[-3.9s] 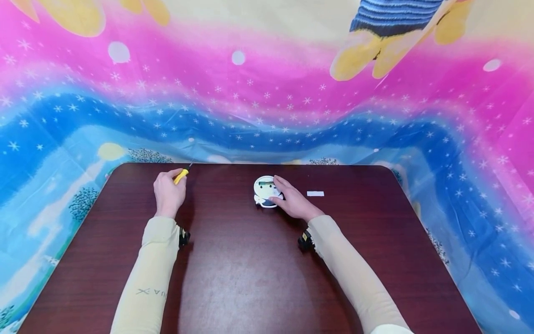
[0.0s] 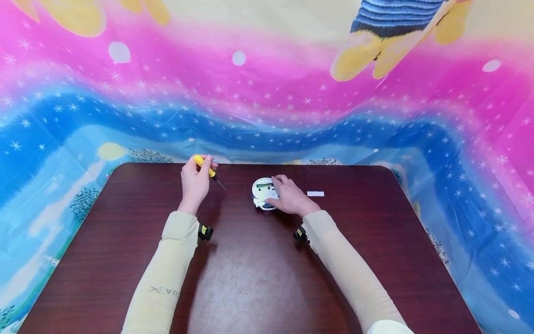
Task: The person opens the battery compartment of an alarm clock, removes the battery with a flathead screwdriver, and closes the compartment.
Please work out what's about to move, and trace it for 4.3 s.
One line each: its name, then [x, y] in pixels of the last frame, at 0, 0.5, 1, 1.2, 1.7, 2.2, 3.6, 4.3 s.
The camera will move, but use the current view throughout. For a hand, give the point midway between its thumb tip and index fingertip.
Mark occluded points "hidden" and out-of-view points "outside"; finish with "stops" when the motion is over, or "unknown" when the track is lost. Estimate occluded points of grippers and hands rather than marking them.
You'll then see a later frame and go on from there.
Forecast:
yellow-handled flathead screwdriver: [210, 172] [209, 172] [208, 172] [208, 172] [210, 172] [217, 171] [237, 174] [250, 174]
left hand: [213, 157] [213, 157] [212, 157] [211, 157] [213, 156] [222, 151] [230, 161] [248, 161]

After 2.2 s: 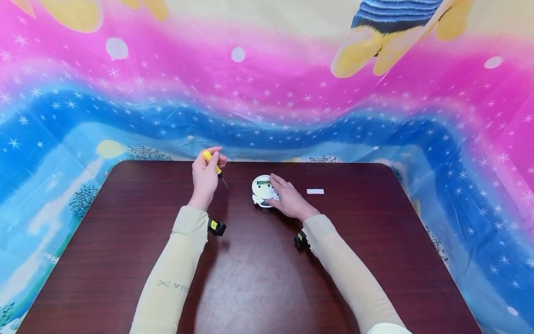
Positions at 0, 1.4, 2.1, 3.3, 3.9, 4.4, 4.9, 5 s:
yellow-handled flathead screwdriver: [216, 169] [236, 172] [249, 171] [249, 176] [247, 175] [239, 178] [241, 178] [243, 176]
left hand: [221, 149] [229, 158] [247, 159] [249, 163] [244, 163] [230, 169] [234, 167] [239, 166]

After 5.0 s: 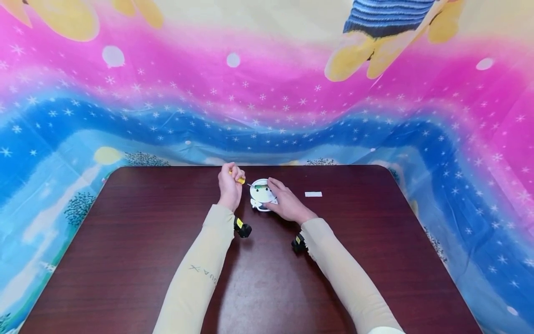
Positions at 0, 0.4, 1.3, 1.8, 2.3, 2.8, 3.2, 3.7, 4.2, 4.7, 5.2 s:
yellow-handled flathead screwdriver: [240, 180] [241, 180] [241, 180] [238, 181] [234, 181] [235, 178] [235, 176] [232, 175] [223, 174] [202, 176] [181, 178]
left hand: [236, 169] [257, 169] [236, 170] [228, 172] [225, 174] [225, 170] [226, 166] [224, 163] [215, 160] [195, 162] [171, 164]

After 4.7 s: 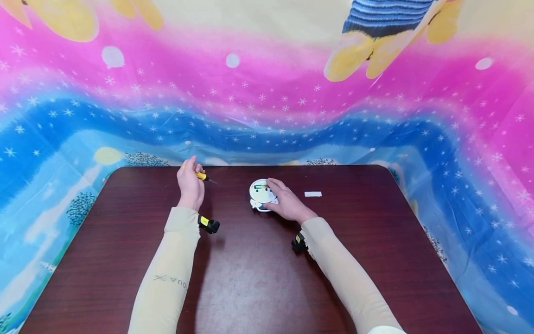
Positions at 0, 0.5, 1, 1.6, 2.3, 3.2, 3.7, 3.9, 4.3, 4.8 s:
yellow-handled flathead screwdriver: [202, 176] [181, 179] [170, 182] [166, 188] [169, 190] [170, 187] [169, 193] [170, 196] [171, 199] [171, 201]
left hand: [195, 163] [171, 164] [158, 168] [156, 173] [166, 181] [168, 186] [168, 191] [168, 194] [172, 200] [172, 201]

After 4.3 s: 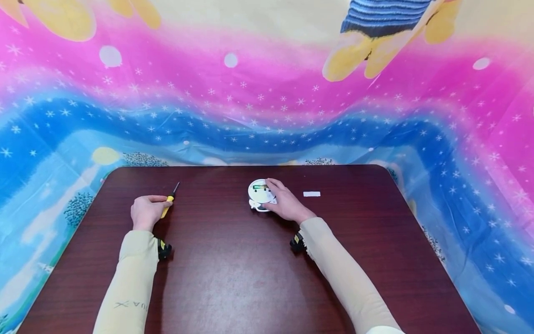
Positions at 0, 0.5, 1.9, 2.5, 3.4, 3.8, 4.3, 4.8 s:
left hand: [170, 201] [171, 201] [211, 170] [233, 172] [239, 174] [247, 178] [254, 182] [255, 188]

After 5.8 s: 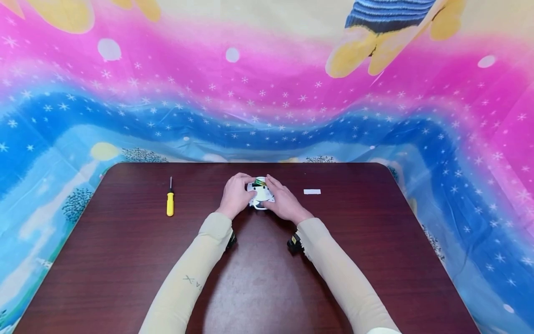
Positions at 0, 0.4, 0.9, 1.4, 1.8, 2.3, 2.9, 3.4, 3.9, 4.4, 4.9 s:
small green battery: [259, 183] [260, 182] [260, 182] [260, 182] [260, 181] [257, 179] [251, 172] [243, 171] [230, 174] [211, 180] [197, 186]
left hand: [258, 184] [259, 183] [260, 181] [261, 179] [261, 180] [256, 176] [252, 170] [245, 167] [233, 165] [215, 171] [200, 178]

